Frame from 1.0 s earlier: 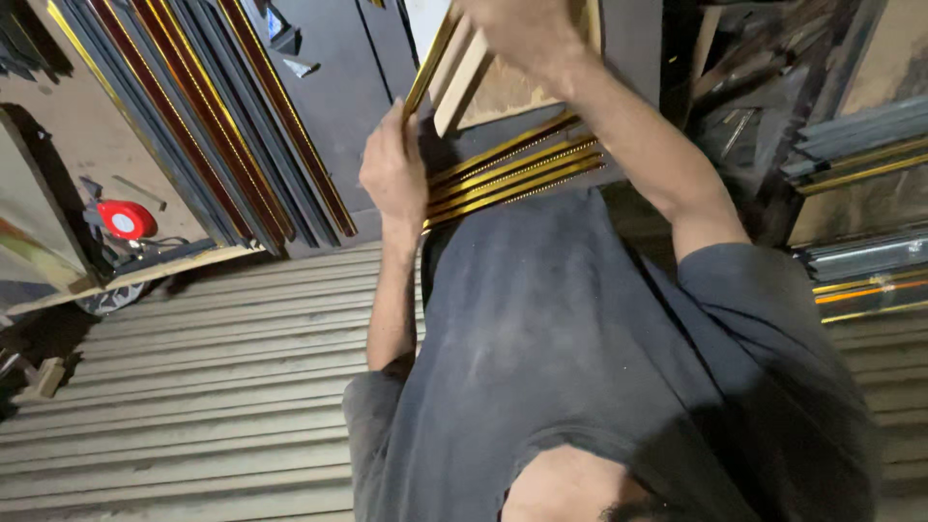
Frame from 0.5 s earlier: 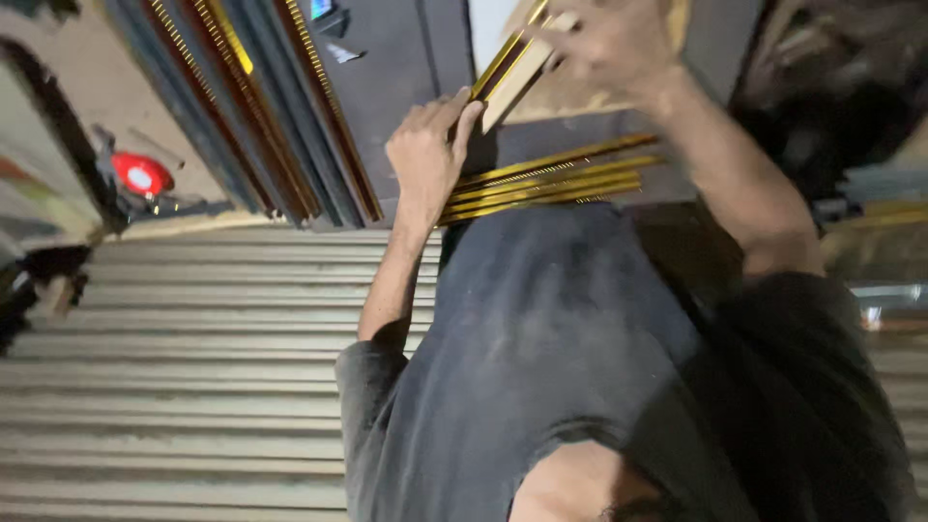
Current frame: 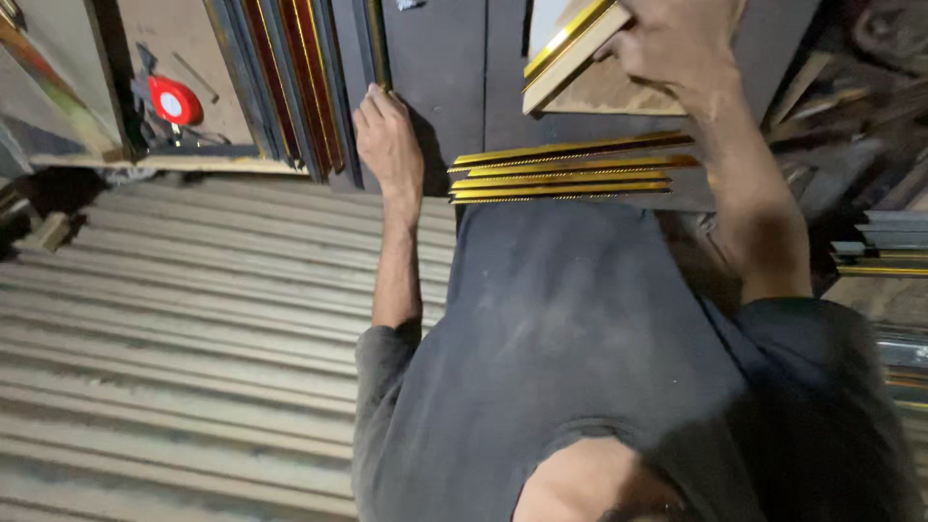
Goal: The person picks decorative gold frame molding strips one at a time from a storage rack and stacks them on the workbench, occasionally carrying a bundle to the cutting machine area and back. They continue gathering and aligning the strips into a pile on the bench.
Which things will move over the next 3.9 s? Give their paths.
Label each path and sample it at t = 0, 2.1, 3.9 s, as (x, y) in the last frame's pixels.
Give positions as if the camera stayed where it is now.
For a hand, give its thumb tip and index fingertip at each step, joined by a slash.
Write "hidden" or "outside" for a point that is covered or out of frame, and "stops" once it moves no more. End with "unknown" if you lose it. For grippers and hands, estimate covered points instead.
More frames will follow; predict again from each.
left hand: (388, 94)/(371, 87) (385, 101)/(352, 91) (309, 44)/(249, 25)

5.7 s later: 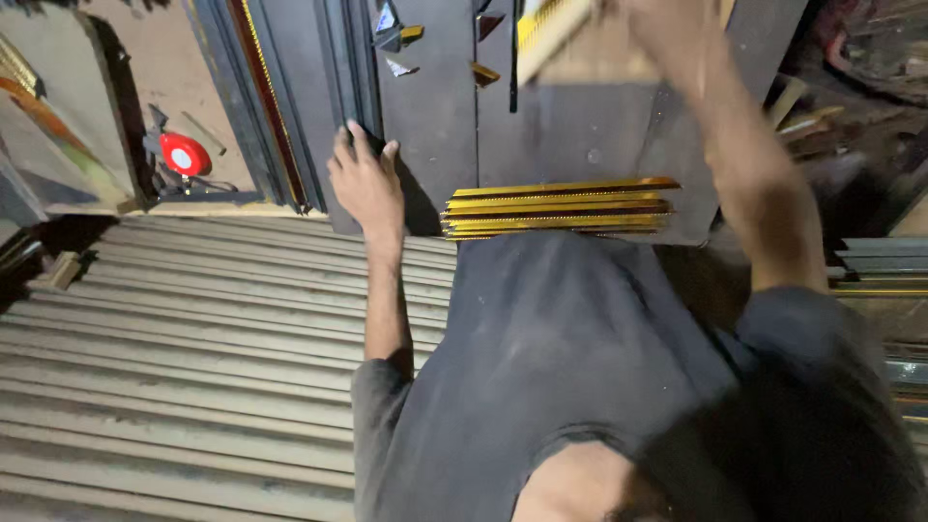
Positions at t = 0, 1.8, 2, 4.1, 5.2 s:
wooden miter sled with diagonal fence: (602, 36) outside (615, 40) (590, 106) (593, 110)
gold frame molding strip: hidden outside (627, 19) hidden hidden
gold frame molding strip: hidden (347, 61) (346, 43) hidden hidden
gold frame molding strip: hidden (325, 59) (325, 59) (346, 94) (556, 100)
left hand: (386, 143)/(352, 127) (369, 138)/(331, 125) (352, 128)/(339, 129) (360, 134)/(343, 131) (510, 139)/(505, 132)
right hand: (605, 50)/(588, 12) (576, 13)/(594, 2) (595, 85)/(587, 55) (606, 74)/(591, 71) (597, 98)/(585, 78)

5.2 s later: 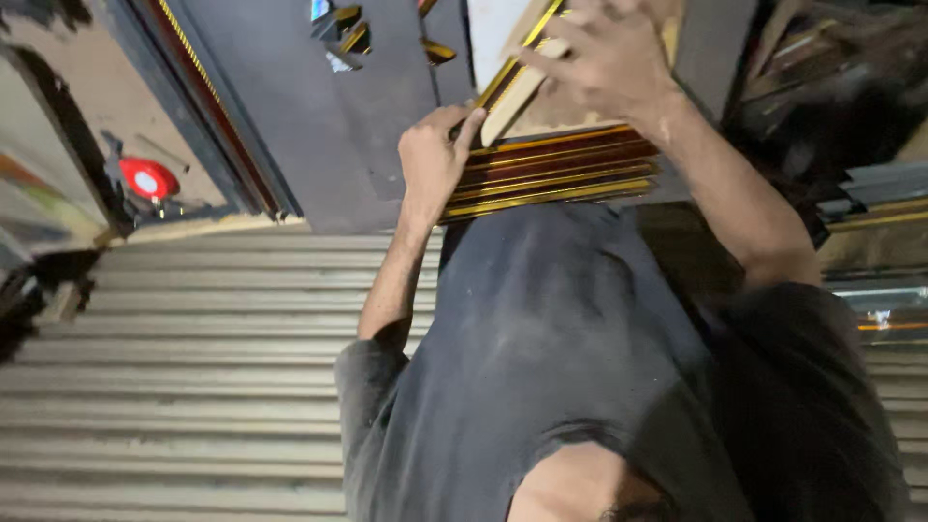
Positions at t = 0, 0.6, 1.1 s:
wooden miter sled with diagonal fence: (558, 65) (577, 38) (571, 35)
gold frame molding strip: (515, 61) (523, 36) (523, 43)
left hand: (475, 110)/(470, 103) (169, 73)/(144, 82) (271, 77)/(208, 76)
right hand: (560, 51)/(545, 30) (587, 23)/(548, 3) (580, 10)/outside

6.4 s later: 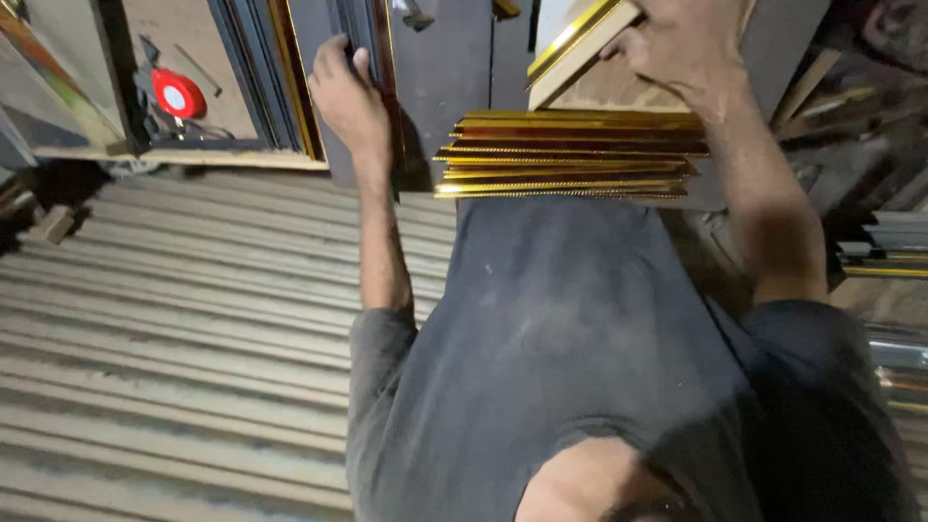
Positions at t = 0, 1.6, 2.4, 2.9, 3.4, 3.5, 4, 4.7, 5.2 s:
wooden miter sled with diagonal fence: (616, 51) outside (647, 40) (624, 42) outside outside outside stops
bundle of cut gold molding strips: (568, 155) (568, 155) (568, 155) (568, 155) (568, 155) (568, 155) (566, 134) (576, 167) (575, 203)
gold frame molding strip: hidden (358, 59) (552, 66) (583, 26) outside outside hidden hidden hidden
left hand: (363, 50)/(334, 36) (354, 63)/(322, 46) (509, 106)/(509, 80) (535, 78)/(527, 77) (389, 71)/(382, 56) (421, 80)/(405, 54) (570, 171)/(584, 69) (549, 182)/(566, 127) (524, 221)/(568, 175)
right hand: (620, 28)/(614, 8) outside (555, 79)/(555, 58) (639, 21)/outside unknown

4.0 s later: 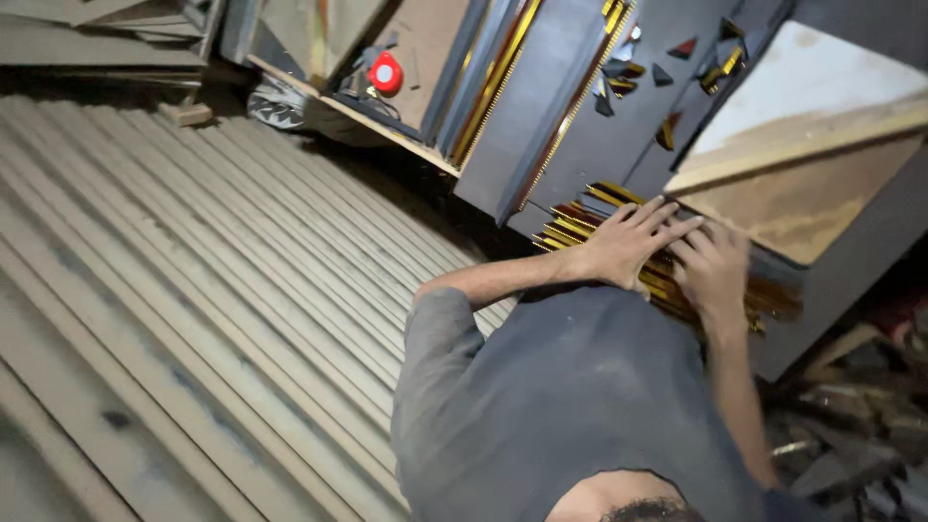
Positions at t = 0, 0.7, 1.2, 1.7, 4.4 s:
bundle of cut gold molding strips: (660, 261) (652, 295) (645, 319) (630, 264) outside
left hand: (644, 297)/(700, 218) (622, 296)/(657, 261) (591, 314)/(644, 296) (576, 263)/(598, 210) outside
right hand: (688, 256)/(686, 240) (702, 327)/(702, 320) (678, 315)/(717, 365) (704, 385)/(792, 336) outside

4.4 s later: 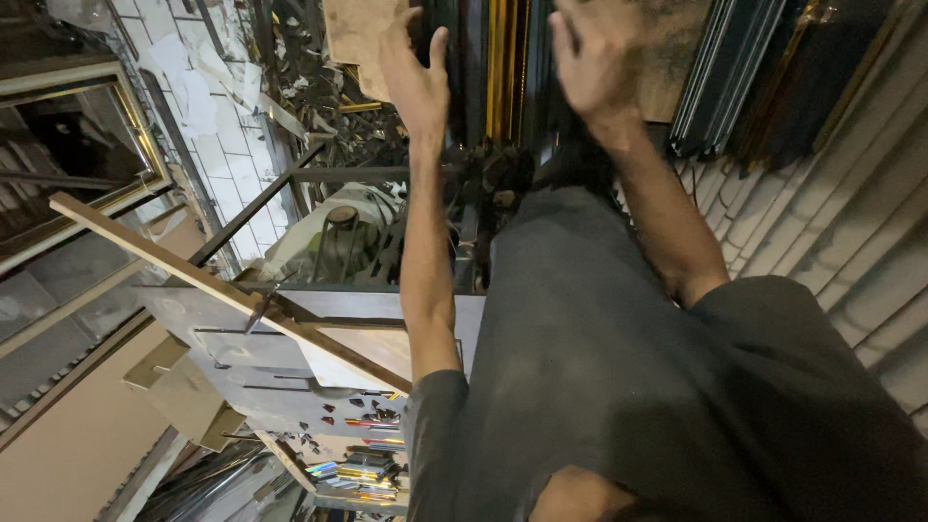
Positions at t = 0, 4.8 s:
left hand: outside (576, 214)/(577, 209)

